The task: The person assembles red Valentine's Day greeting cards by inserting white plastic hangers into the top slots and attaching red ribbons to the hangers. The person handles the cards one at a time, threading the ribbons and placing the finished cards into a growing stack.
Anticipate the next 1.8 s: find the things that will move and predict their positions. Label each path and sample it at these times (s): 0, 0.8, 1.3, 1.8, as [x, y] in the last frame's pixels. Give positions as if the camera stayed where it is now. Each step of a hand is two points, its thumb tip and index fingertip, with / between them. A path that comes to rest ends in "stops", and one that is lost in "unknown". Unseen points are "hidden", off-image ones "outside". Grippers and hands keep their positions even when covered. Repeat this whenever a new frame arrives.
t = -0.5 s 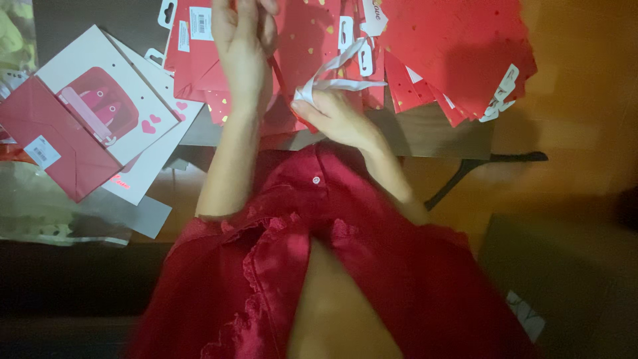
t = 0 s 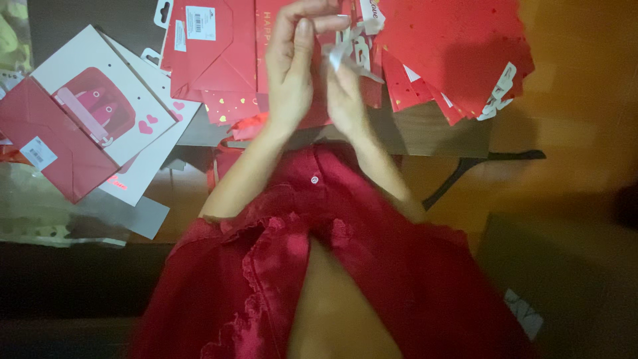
bunch of red and white ribbons: [341, 58] [328, 68] [405, 46] [378, 45]
left hand: [303, 23]/[320, 8] [250, 3]/outside [345, 88]/[343, 22] [306, 54]/[307, 26]
right hand: [330, 60]/[322, 45] [330, 82]/[326, 98] [440, 42]/[413, 59] [369, 44]/[355, 60]

